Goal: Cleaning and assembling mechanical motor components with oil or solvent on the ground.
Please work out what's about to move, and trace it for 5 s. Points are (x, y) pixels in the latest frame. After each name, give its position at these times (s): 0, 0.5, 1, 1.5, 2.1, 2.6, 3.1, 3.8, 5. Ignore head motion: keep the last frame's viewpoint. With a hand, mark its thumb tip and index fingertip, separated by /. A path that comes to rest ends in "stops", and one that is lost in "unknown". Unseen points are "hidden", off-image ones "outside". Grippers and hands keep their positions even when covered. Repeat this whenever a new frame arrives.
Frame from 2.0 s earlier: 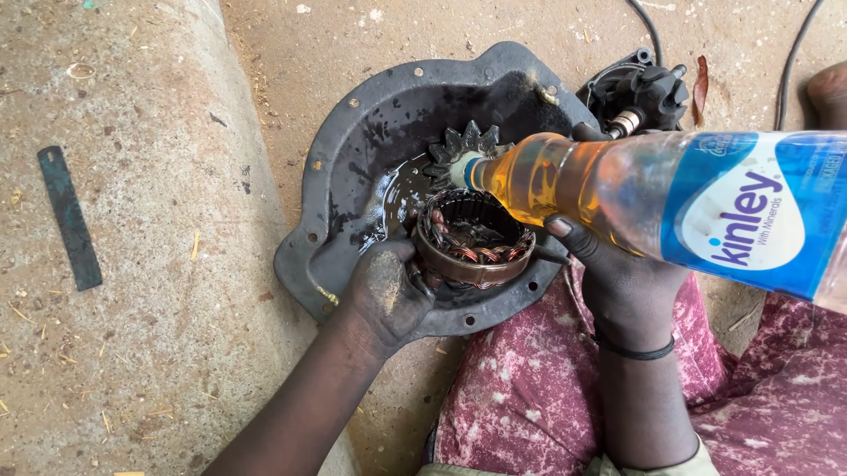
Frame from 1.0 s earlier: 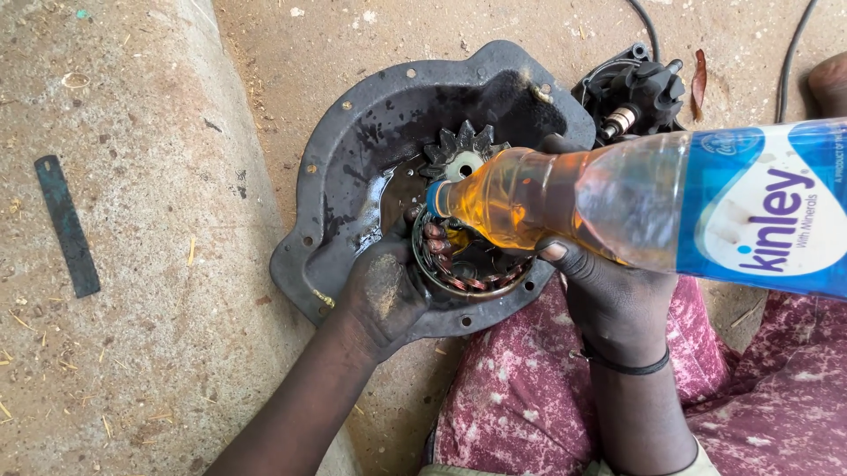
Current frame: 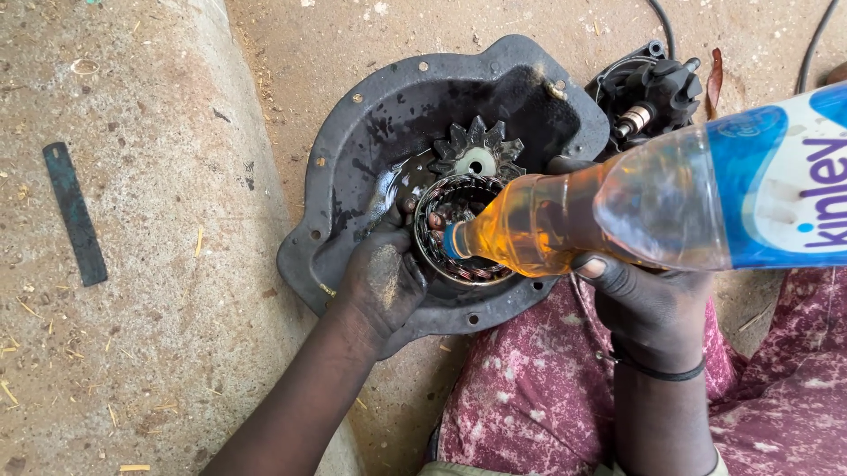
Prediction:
plastic Kinley bottle of amber liquid: (682, 201) (679, 193) (666, 185) (682, 184) (642, 201) (648, 197) (683, 164) (796, 178) (734, 231)
copper-wound stator ring: (468, 231) (445, 206) (444, 200) (471, 208) (483, 219) (479, 219) (456, 206) (435, 190) (438, 200)
left hand: (410, 228)/(419, 199) (442, 224)/(419, 173) (433, 247)/(439, 182) (431, 263)/(472, 220) (444, 263)/(488, 234) (444, 262)/(486, 236) (431, 246)/(464, 207) (428, 223)/(417, 185) (417, 256)/(446, 221)
right hand: (582, 266)/(624, 179) (661, 244)/(722, 177) (625, 220)/(716, 154) (613, 196)/(715, 147) (529, 211)/(603, 141) (548, 234)/(605, 151) (672, 181)/(654, 141) outside/(738, 142) (748, 253)/(726, 248)

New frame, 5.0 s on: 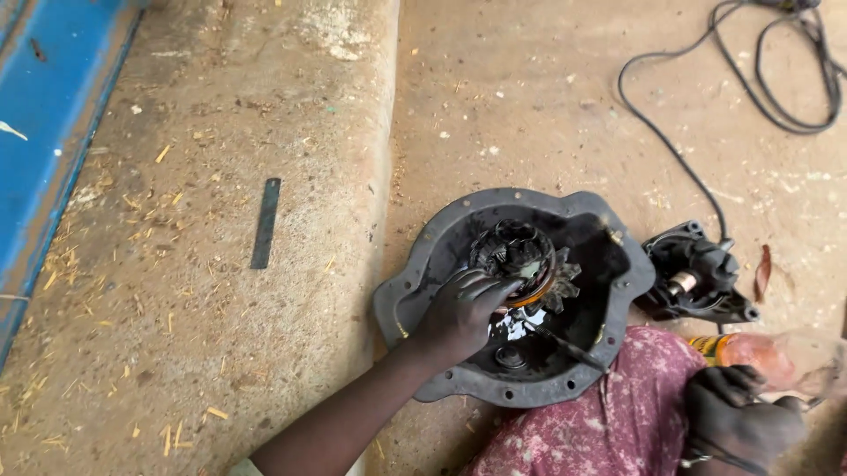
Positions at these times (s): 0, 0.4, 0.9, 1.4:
plastic Kinley bottle of amber liquid: (768, 360) (812, 364) stops
copper-wound stator ring: (513, 264) (518, 262) (517, 267) (515, 283)
right hand: (788, 389)/(762, 377) (808, 378)/(741, 362) (728, 320)/(702, 332) (716, 324)/(709, 320)

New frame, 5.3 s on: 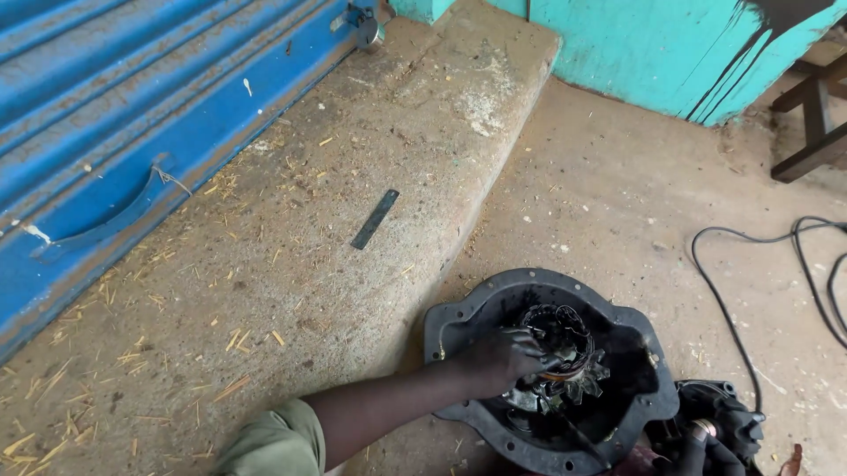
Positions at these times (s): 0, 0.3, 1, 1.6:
copper-wound stator ring: (556, 341) (529, 321) (403, 221) (425, 223)
left hand: (522, 365)/(563, 362) (500, 342)/(537, 344) (388, 246)/(406, 234) (511, 398)/(531, 390)

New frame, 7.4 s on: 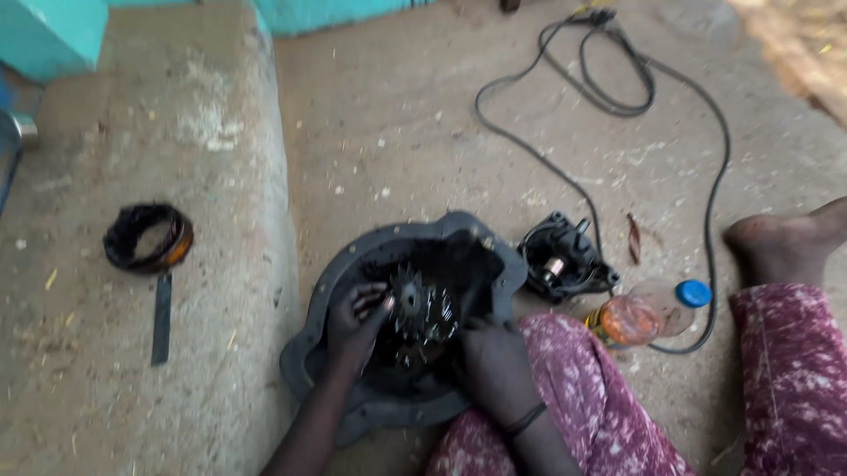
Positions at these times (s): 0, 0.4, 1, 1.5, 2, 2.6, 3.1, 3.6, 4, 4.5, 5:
toothed metal fan wheel: (408, 301) (399, 306) (415, 303) (414, 300) (412, 304) (416, 313) (419, 316) (421, 317) stops
thin dark cleaning brush: (450, 344) (431, 367) (387, 307) (420, 308) (401, 314) (418, 298) (424, 306) (430, 313) (429, 307) (427, 299) (420, 303)
left hand: (389, 306)/(382, 291) (379, 309)/(375, 292) (378, 297)/(385, 290) (385, 298)/(388, 290) (390, 305)/(388, 287) (390, 316)/(389, 294) (396, 319)/(392, 296) (402, 320)/(390, 291) (403, 318)/(397, 295) (402, 317)/(403, 293) (398, 318)/(392, 292)
right hand: (451, 356)/(454, 342) (450, 374)/(449, 355) (402, 338)/(408, 309) (421, 322)/(423, 298) (413, 334)/(413, 310) (421, 330)/(420, 309) (428, 343)/(423, 323) (431, 342)/(428, 321) (439, 336)/(425, 315) (445, 325)/(444, 328) (444, 333)/(447, 337)

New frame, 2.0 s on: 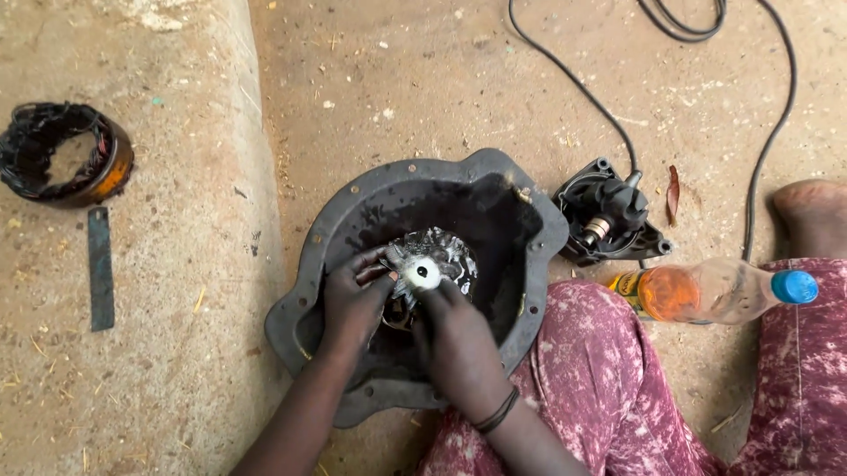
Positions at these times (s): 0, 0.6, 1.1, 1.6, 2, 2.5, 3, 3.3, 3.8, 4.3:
toothed metal fan wheel: (421, 272) (421, 279) (427, 287) (430, 287) (435, 282) (430, 282) (437, 286) (436, 287) (428, 283) (436, 283)
thin dark cleaning brush: (413, 291) (433, 270) (440, 280) (447, 289) (445, 281) (443, 271) (433, 275) (427, 278) (418, 281) (460, 301)
left hand: (394, 273)/(391, 249) (391, 281)/(388, 254) (400, 289)/(395, 260) (407, 290)/(393, 255) (408, 287)/(401, 260) (408, 287)/(409, 258) (403, 288)/(396, 257) (401, 288)/(395, 253) stops
right hand: (428, 316)/(429, 287) (435, 310)/(434, 283) (443, 325)/(437, 300) (446, 324)/(443, 298) (458, 318)/(440, 292) (464, 304)/(462, 307) (462, 314)/(466, 318) (460, 314)/(470, 317) (453, 310)/(455, 311) (467, 309)/(472, 307)

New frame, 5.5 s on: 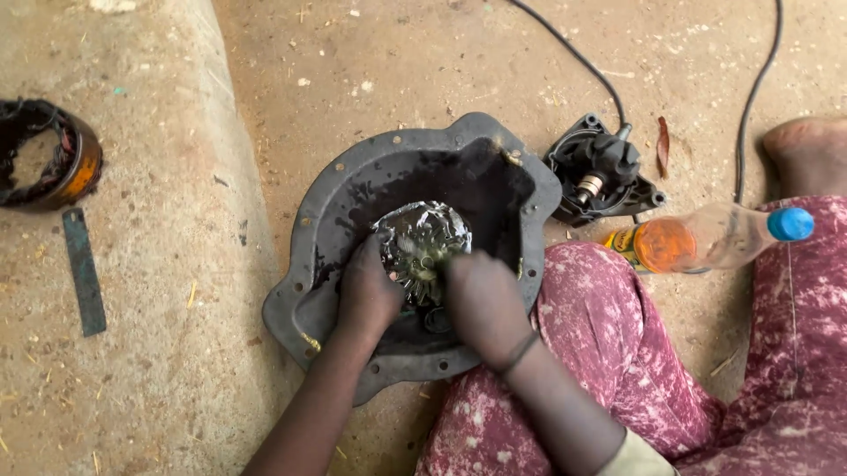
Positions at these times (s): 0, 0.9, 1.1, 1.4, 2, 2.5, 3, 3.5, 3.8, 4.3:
thin dark cleaning brush: hidden (409, 267) (429, 257) (431, 258) (419, 264) (455, 229) (419, 258) (437, 248) (443, 257) (453, 243)
left hand: (391, 272)/(386, 236) (383, 275)/(387, 239) (384, 276)/(388, 244) (388, 278)/(386, 241) (388, 282)/(388, 241) (386, 280)/(392, 239) (401, 282)/(393, 241) stops
right hand: (453, 290)/(451, 290) (462, 254)/(461, 257) (470, 248)/(466, 250) (473, 227)/(467, 229) (464, 239)/(462, 240) (482, 228)/(468, 223) (467, 238)/(453, 233) (477, 232)/(464, 229) (480, 233)/(478, 233) (478, 235)/(471, 233)

